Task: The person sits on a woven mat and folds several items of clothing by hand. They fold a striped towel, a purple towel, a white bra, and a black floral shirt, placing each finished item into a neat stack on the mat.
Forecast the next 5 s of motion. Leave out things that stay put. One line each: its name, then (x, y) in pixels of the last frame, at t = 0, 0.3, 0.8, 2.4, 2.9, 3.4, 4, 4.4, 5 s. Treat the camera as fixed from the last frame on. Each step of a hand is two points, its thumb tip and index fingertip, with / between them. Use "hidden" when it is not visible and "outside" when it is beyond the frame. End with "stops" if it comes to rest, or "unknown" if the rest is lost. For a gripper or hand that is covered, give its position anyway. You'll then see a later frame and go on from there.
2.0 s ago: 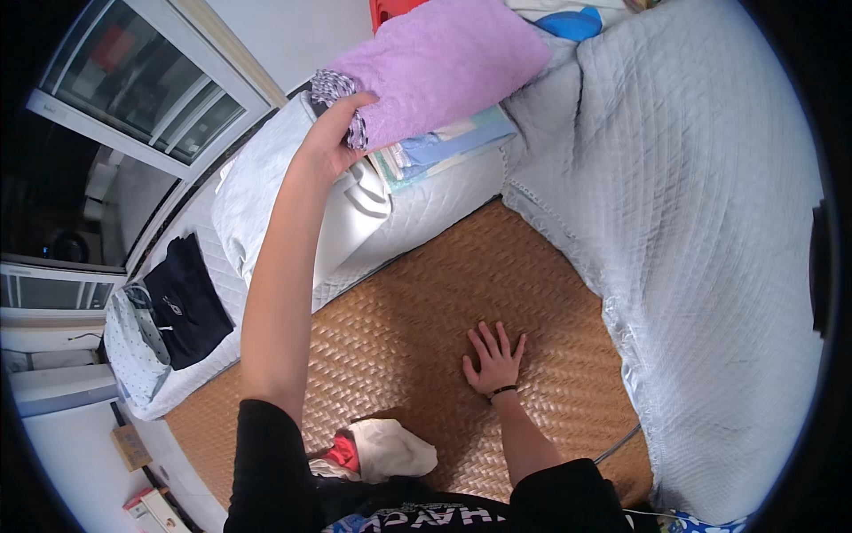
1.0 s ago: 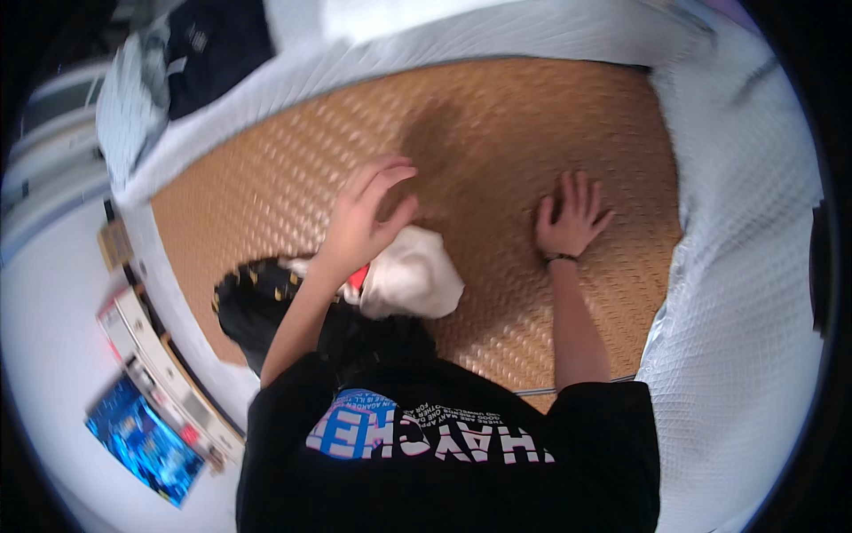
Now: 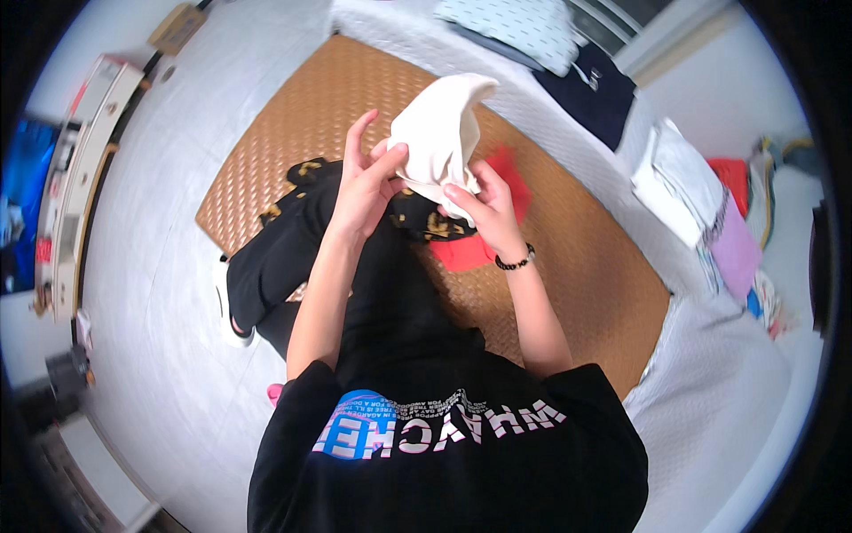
white bra: (437, 140) (403, 173) (420, 157) (671, 11) hidden hidden (580, 98) (608, 113) (488, 64)
black floral shirt: (413, 216) (413, 216) (413, 216) (413, 216) (310, 57) (387, 147) stops
left hand: (401, 149)/(385, 117) (396, 195)/(376, 159) (347, 182)/(358, 167) (469, 182)/(470, 163) unknown
right hand: (449, 192)/(450, 172) (419, 220)/(422, 210) (501, 209)/(492, 203) unknown

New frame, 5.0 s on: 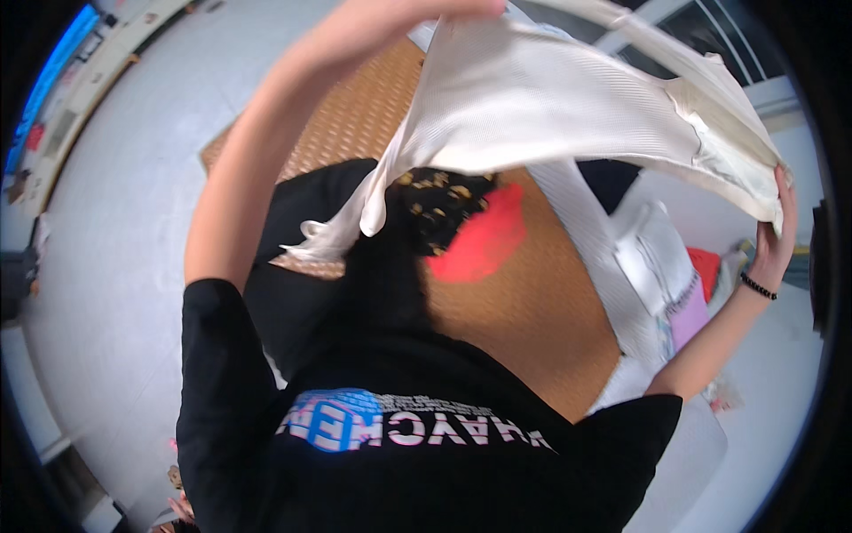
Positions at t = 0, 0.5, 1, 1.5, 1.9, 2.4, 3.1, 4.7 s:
white bra: (546, 109) outside (557, 11) (558, 47) outside (546, 17) (495, 70) (453, 145)
right hand: (781, 178)/(776, 164) (636, 57)/(625, 47) (571, 85)/(498, 80) (636, 130)/(619, 144) (719, 122)/(717, 148) (737, 146)/(736, 151) (728, 133)/(716, 156) (572, 120)/(554, 120)

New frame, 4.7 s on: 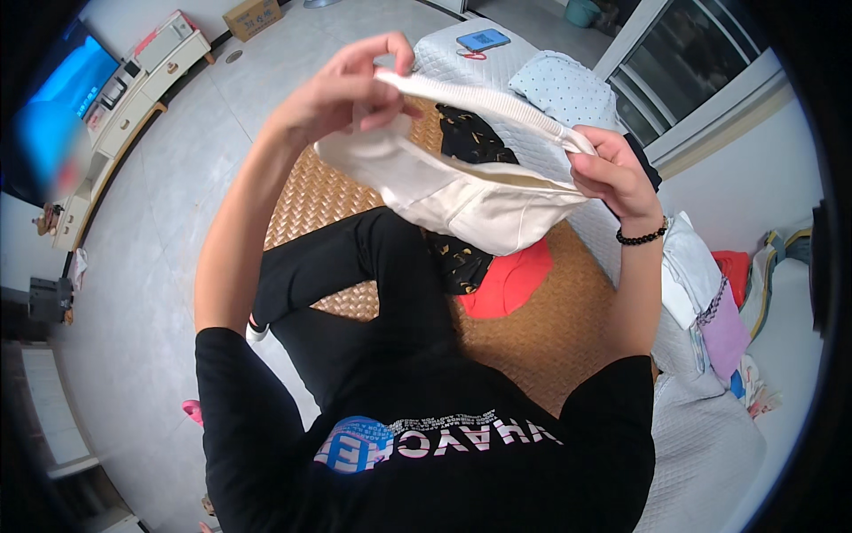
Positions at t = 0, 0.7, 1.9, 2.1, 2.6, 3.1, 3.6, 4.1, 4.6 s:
white bra: (473, 193) (409, 189) (406, 257) (419, 254) (460, 246) (511, 234) (490, 257) (477, 247) (490, 185)
left hand: (397, 106)/(413, 78) (361, 275)/(367, 263) (350, 282)/(351, 291) (432, 205)/(427, 210) (415, 260)/(447, 257) (466, 233)/(476, 232) (443, 244)/(458, 235) (429, 240)/(442, 232) (429, 212)/(428, 216)
right hand: (577, 157)/(563, 159) (467, 268)/(473, 264) (454, 337)/(453, 330) (449, 337)/(450, 328) (447, 340)/(453, 331) (528, 282)/(525, 268) (514, 268)/(487, 250) (480, 281)/(475, 262) (500, 194)/(495, 178)

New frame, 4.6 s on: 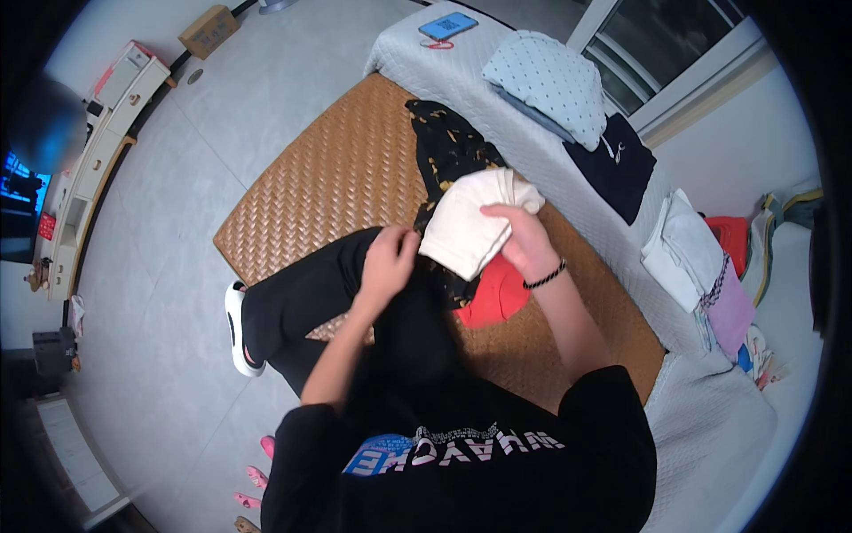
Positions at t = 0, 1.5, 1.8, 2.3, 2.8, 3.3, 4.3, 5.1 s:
white bra: (469, 220) (474, 47) stops
black floral shirt: (450, 153) (448, 178) (399, 328) (490, 213) (510, 149) (397, 100) (473, 138) (451, 186)
left hand: (409, 232)/(408, 234) (396, 226)/(390, 218) (357, 295)/(368, 279) (507, 182)/(436, 72) (344, 92)/(355, 59) (247, 28)/(251, 15) (512, 183)/(480, 146) (367, 101)/(369, 107)
right hand: (483, 208)/(476, 188) (409, 251)/(413, 245) (422, 409)/(419, 387) (585, 40)/outside unknown

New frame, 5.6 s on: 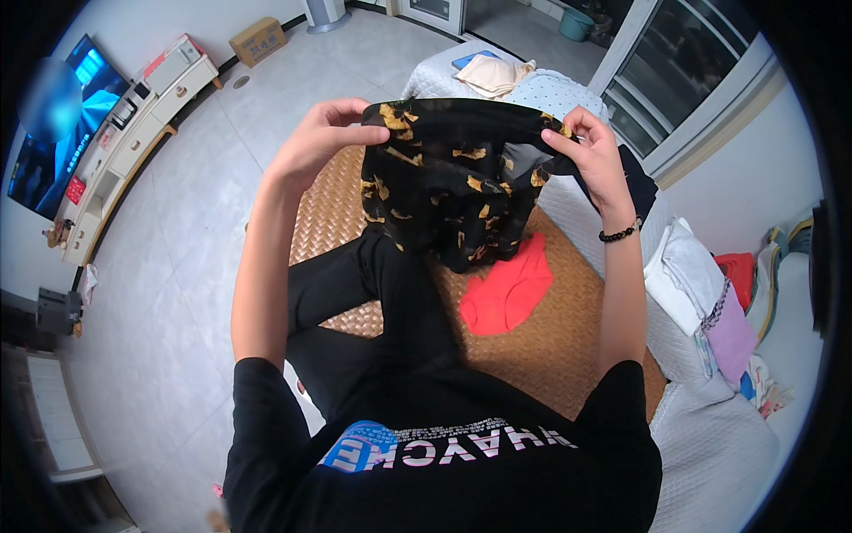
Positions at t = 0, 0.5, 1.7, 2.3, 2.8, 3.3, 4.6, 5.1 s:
black floral shirt: (453, 176) (446, 174) (444, 199) (443, 205) (449, 203) (462, 168) (501, 245) (496, 253)
left hand: (384, 134)/(386, 125) (348, 108)/(356, 97) (382, 173)/(375, 159) (361, 159)/(376, 146) (354, 167)/(358, 166) (356, 123)/(357, 86) (328, 123)/(317, 80) (256, 103)/(259, 34)
right hand: (545, 132)/(567, 137) (553, 132)/(569, 138) (510, 189)/(516, 169) (526, 172)/(522, 166) (545, 180)/(546, 174) (584, 148)/(577, 118) (743, 221)/(743, 179) (744, 205)/(749, 170)

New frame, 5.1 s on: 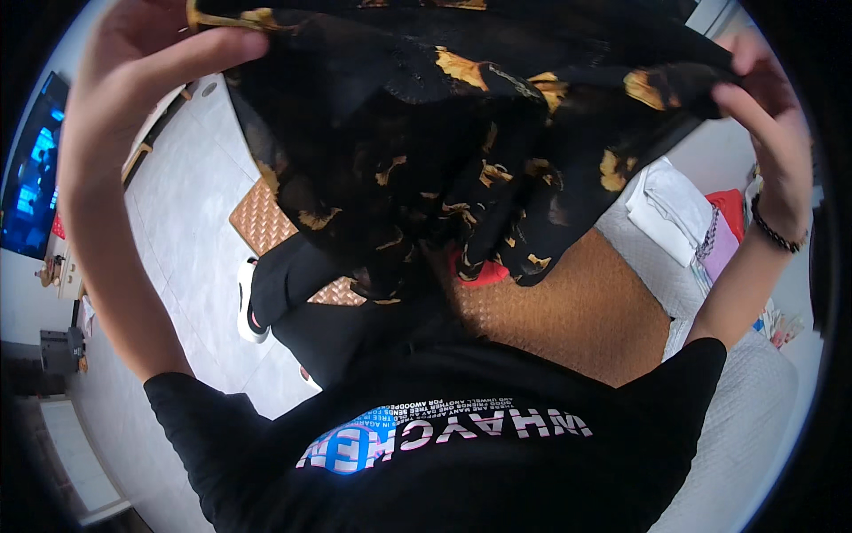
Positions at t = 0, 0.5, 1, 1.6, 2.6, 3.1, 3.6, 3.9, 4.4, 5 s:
black floral shirt: (453, 140) (437, 160) (438, 217) (428, 224) (411, 209) (404, 212) (408, 205) (403, 209) (409, 222) (426, 228)
left hand: (225, 38)/outside (337, 3)/(336, 6) (358, 225)/(342, 220) (324, 282)/(328, 289) (289, 293)/(292, 303) (305, 290)/(303, 296) (284, 279)/(282, 271) (276, 284)/(275, 276) (255, 281)/(250, 273) (265, 278)/(258, 278)
right hand: (705, 88)/(702, 57) (576, 27)/outside (499, 173)/(506, 164) (444, 232)/(446, 226) (363, 238)/(363, 235) (305, 281)/(297, 283) (286, 240)/(290, 233) (356, 258)/(354, 251) (352, 286)/(354, 283) (349, 310)/(350, 312)

